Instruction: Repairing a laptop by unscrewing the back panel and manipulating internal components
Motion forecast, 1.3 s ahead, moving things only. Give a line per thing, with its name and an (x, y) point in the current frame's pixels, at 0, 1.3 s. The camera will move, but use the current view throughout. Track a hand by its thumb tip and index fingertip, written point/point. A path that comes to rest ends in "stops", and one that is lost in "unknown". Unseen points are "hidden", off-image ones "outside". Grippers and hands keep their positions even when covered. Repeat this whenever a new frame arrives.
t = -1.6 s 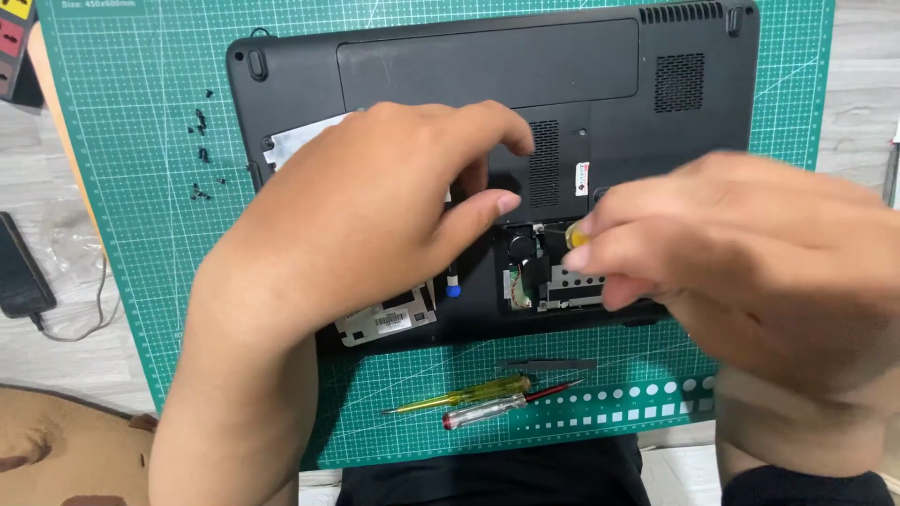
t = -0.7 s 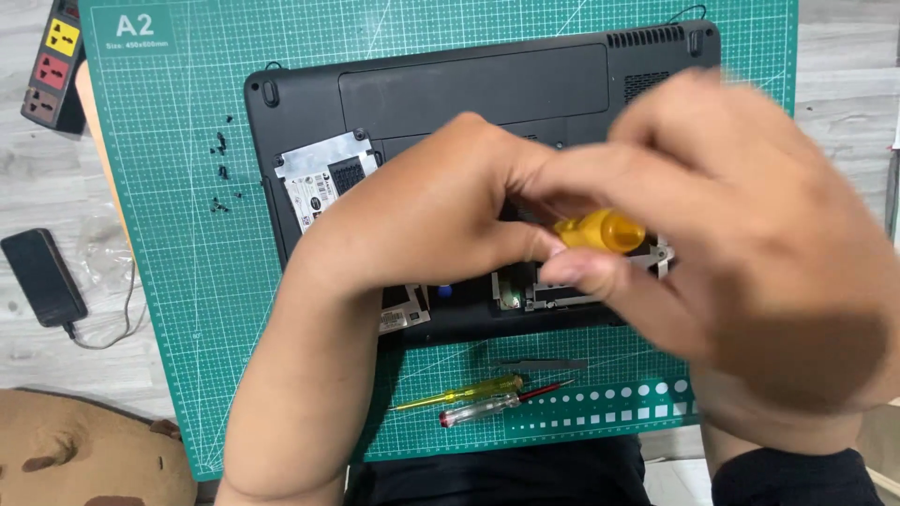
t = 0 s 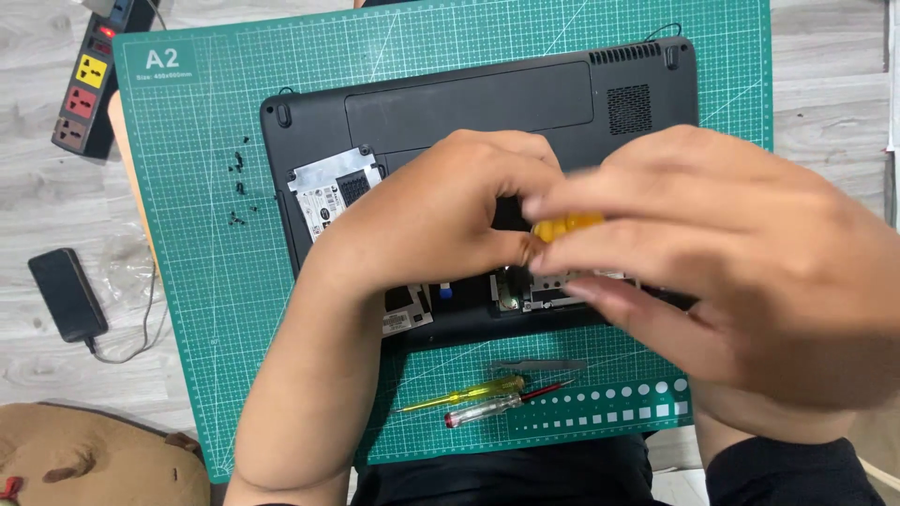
left hand: (542, 255)/(562, 240) (558, 257)/(542, 238)
right hand: (570, 285)/(539, 259) (599, 256)/(559, 253)

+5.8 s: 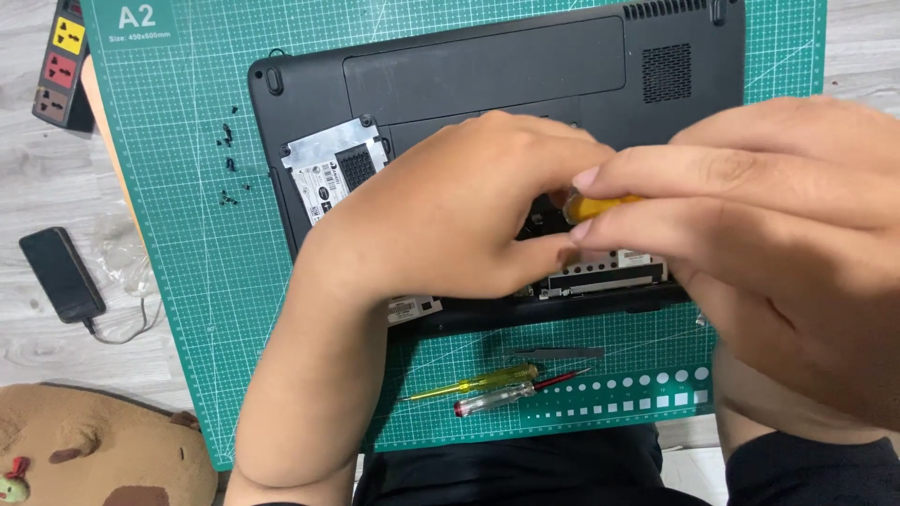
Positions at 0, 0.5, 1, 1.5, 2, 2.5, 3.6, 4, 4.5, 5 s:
screwdriver with thick yellow-orange handle: (588, 208) (596, 229) (600, 232) (589, 213) (593, 246) (601, 226) (602, 216) (604, 227) (611, 219) (609, 214)
left hand: (582, 240)/(587, 232) (596, 250)/(558, 212) (586, 252)/(570, 228) (569, 247)/(578, 244) (597, 274)/(592, 238) (588, 242)/(581, 206) (601, 254)/(603, 238) (611, 251)/(605, 234) (619, 248)/(630, 223) (632, 248)/(614, 221)

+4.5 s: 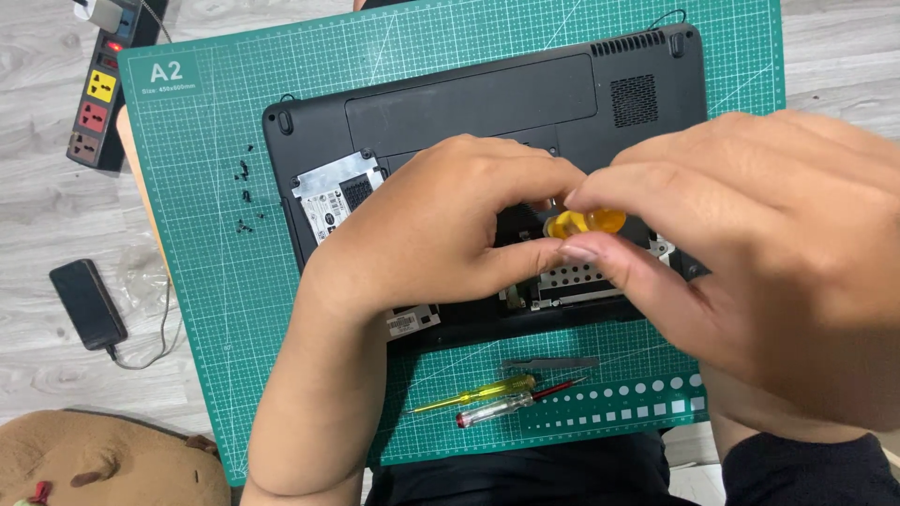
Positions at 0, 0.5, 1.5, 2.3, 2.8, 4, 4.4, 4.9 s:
left hand: (583, 248)/(594, 227) (593, 248)/(579, 225) (573, 248)/(571, 229) (560, 250)/(584, 241) (589, 255)/(592, 204) (569, 251)/(565, 225) (575, 255)/(572, 239) (567, 250)/(581, 238)
right hand: (569, 230)/(574, 201) (566, 224)/(584, 191) (579, 223)/(564, 209) (580, 255)/(557, 194) (548, 249)/(603, 183) (601, 216)/(571, 189) (550, 253)/(613, 195) (640, 198)/(576, 205)

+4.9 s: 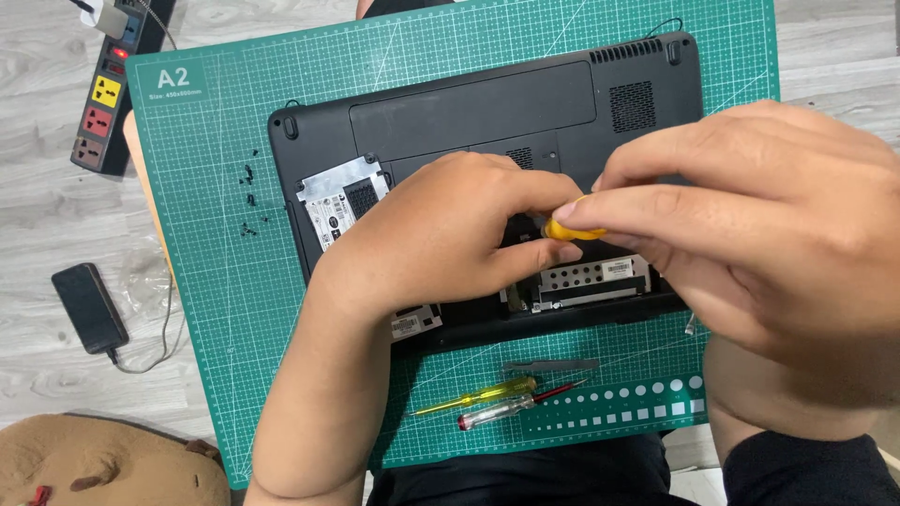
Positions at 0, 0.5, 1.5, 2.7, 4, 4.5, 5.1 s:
screwdriver with thick yellow-orange handle: (567, 229) (589, 223) (570, 228) (592, 223) (574, 232) (580, 224) (584, 229)
left hand: (566, 251)/(580, 239) (571, 256)/(589, 229) (560, 255)/(567, 244) (585, 255)/(582, 239) (555, 247)/(564, 253) (562, 248)/(556, 243) (573, 254)/(556, 252)
right hand: (638, 200)/(575, 207) (577, 245)/(647, 200) (561, 279)/(564, 197) (571, 257)/(649, 215) (604, 241)/(583, 196) (602, 252)/(585, 191) (574, 260)/(634, 200)

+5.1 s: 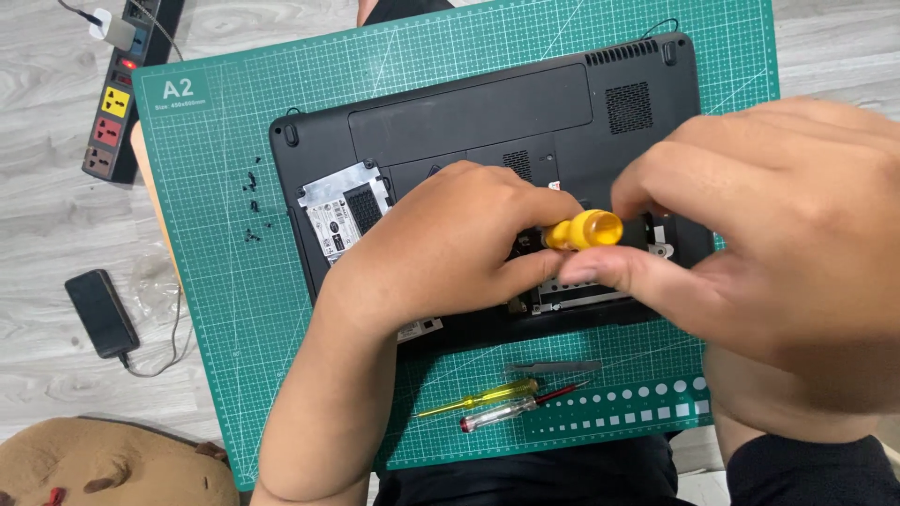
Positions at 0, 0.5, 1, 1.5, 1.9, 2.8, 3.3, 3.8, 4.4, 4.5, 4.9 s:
screwdriver with thick yellow-orange handle: (577, 232) (581, 235) (584, 223) (591, 240) (586, 250) (583, 224) (599, 225) (601, 231) (580, 240) (555, 248) (583, 227)
left hand: (566, 256)/(550, 255) (558, 249)/(579, 251) (573, 254)/(563, 245) (563, 257)/(571, 231) (574, 268)/(557, 252) (567, 239)/(556, 238) (571, 245)/(565, 253) (547, 240)/(564, 262) (582, 268)/(553, 247) (574, 263)/(534, 241) (565, 246)/(571, 237)
right hand: (566, 262)/(625, 203) (622, 216)/(588, 208) (580, 231)/(640, 203) (611, 186)/(696, 250) (568, 295)/(561, 214) (620, 212)/(595, 210) (583, 236)/(622, 194) (527, 223)/(672, 264) (592, 249)/(589, 222) (623, 252)/(560, 251) (621, 261)/(571, 231)

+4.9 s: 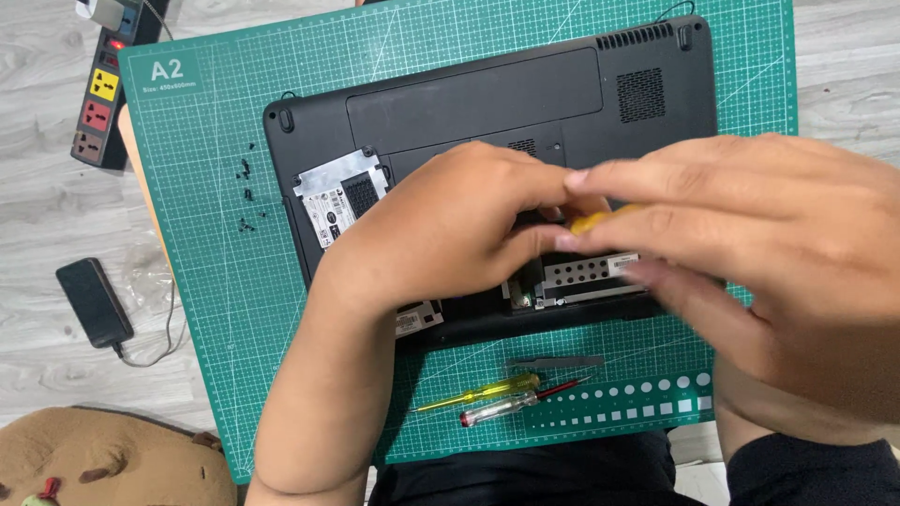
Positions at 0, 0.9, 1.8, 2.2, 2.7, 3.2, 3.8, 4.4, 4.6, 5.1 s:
screwdriver with thick yellow-orange handle: (591, 221) (572, 254) (581, 231) (576, 237) (596, 244) (577, 231) (595, 216) (582, 227) (577, 231) (576, 247)
left hand: (571, 240)/(577, 231) (599, 295)/(546, 228) (543, 236)/(579, 249) (608, 279)/(563, 222) (572, 258)/(561, 240) (574, 252)/(571, 256) (573, 245)/(584, 251) (575, 243)/(566, 243) (580, 263)/(571, 222) (589, 277)/(565, 245)
right hand: (630, 258)/(578, 225) (590, 276)/(557, 226) (598, 275)/(547, 246) (616, 242)/(568, 234) (572, 267)/(574, 208) (613, 259)/(559, 241) (601, 287)/(551, 238) (590, 283)/(556, 227) (585, 248)/(587, 191) (600, 287)/(559, 221)

